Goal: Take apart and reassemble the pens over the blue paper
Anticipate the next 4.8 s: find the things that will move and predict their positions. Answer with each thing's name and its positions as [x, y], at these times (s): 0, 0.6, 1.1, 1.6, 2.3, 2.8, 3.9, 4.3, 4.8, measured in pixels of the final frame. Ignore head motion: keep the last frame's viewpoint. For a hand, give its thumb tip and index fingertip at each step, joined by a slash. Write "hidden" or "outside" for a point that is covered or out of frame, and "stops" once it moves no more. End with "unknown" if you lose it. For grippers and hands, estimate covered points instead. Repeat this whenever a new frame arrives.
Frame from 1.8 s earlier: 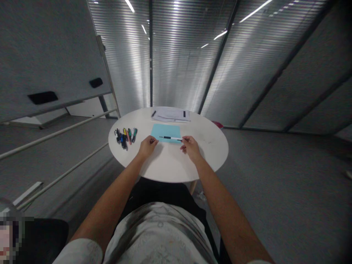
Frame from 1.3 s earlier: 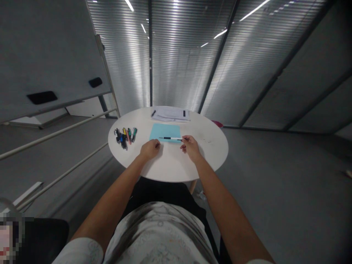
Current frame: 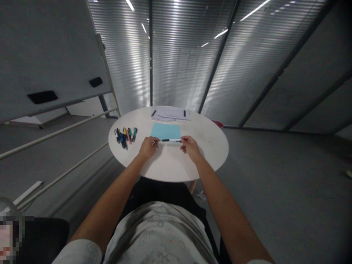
white pen barrel with black grip: [172, 140] [179, 138] [180, 140] [179, 141] [180, 139] [181, 138] [178, 132] [176, 138] [172, 139]
right hand: [181, 139]/[182, 139] [189, 137]/[189, 136] [189, 138]/[188, 137] [187, 138]/[186, 137] [189, 137]/[187, 136] [189, 138]/[186, 135] [185, 133]/[185, 133] [176, 141]/[175, 138] [171, 142]/[171, 142]

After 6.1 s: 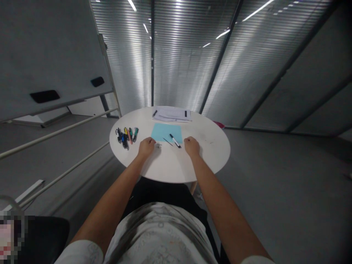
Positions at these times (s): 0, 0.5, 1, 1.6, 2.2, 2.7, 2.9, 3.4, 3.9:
right hand: [187, 139]/[184, 142] [186, 141]/[185, 142] [186, 141]/[184, 142] [185, 140]/[184, 139] [174, 144]/[171, 142] [175, 144]/[174, 142] [176, 144]/[174, 141] [180, 141]/[177, 137] [183, 142]/[178, 134]

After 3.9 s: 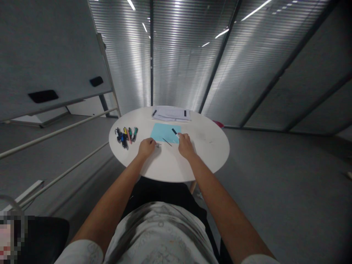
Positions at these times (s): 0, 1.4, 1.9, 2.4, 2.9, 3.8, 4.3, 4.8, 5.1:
white pen barrel with black grip: [177, 135] [175, 143] [176, 143] [176, 141] [168, 145] [170, 142] [168, 142] stops
left hand: [153, 142]/[156, 144] [153, 142]/[156, 144] [153, 142]/[156, 145] [154, 141]/[157, 143] [161, 146]/[163, 144] [159, 142]/[161, 142] [160, 141]/[161, 141] [160, 141]/[162, 139] [161, 141]/[161, 138]
right hand: [182, 142]/[178, 134] [177, 144]/[174, 143] [175, 143]/[175, 143] [175, 140]/[174, 139] [167, 146]/[163, 144] [167, 143]/[170, 142] [166, 143]/[168, 141] [166, 144]/[164, 140] [166, 144]/[164, 140]

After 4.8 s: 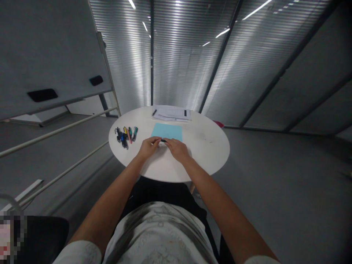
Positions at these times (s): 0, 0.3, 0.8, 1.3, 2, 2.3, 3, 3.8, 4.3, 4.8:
white pen barrel with black grip: [166, 141] [166, 141] [167, 140] [169, 144] [173, 143] [173, 144] [171, 144] [169, 145] [166, 147] [170, 144]
thin dark ink refill: [166, 142] [166, 142] [166, 142] [166, 142] [166, 142] [166, 142] [165, 143] [163, 137] [158, 140] [156, 137]
right hand: [166, 144]/[164, 139] [166, 144]/[164, 140] [167, 143]/[165, 140] [167, 146]/[168, 142] [172, 144]/[173, 142] [171, 144]/[173, 144] [173, 145]/[173, 145] [171, 142]/[168, 143] [168, 145]/[165, 145] [167, 145]/[168, 138]

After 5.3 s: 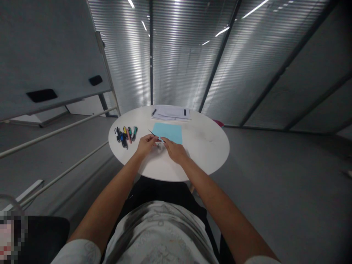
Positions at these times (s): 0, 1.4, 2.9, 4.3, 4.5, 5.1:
white pen barrel with black grip: [164, 142] [166, 144] [173, 139] [171, 142] stops
thin dark ink refill: [154, 135] [155, 136] [168, 134] [165, 136] [165, 136] [163, 138]
small silvery pen tip: hidden hidden hidden hidden [160, 144] [150, 138]
left hand: [158, 137]/[158, 141] [159, 138]/[159, 142] [163, 147]/[163, 147] [160, 146]/[163, 146] [159, 144]/[163, 143] [151, 137]/[155, 133]
right hand: [166, 145]/[162, 138] [165, 146]/[164, 142] [170, 139]/[170, 137] [168, 141]/[168, 139] [168, 141]/[169, 139] [166, 143]/[165, 139]

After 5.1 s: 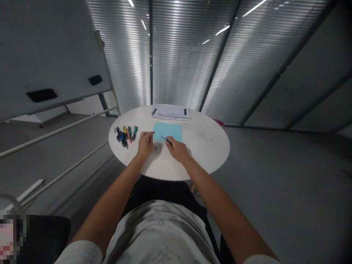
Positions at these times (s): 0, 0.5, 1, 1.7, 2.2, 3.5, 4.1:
small silvery pen tip: [151, 137] [151, 137] [156, 138] [161, 141] stops
left hand: [151, 136]/[155, 132] [152, 136]/[155, 133] [157, 134]/[158, 130] [162, 138]/[161, 134] [165, 139]/[163, 136] [161, 138]/[159, 135] [163, 139]/[160, 137]

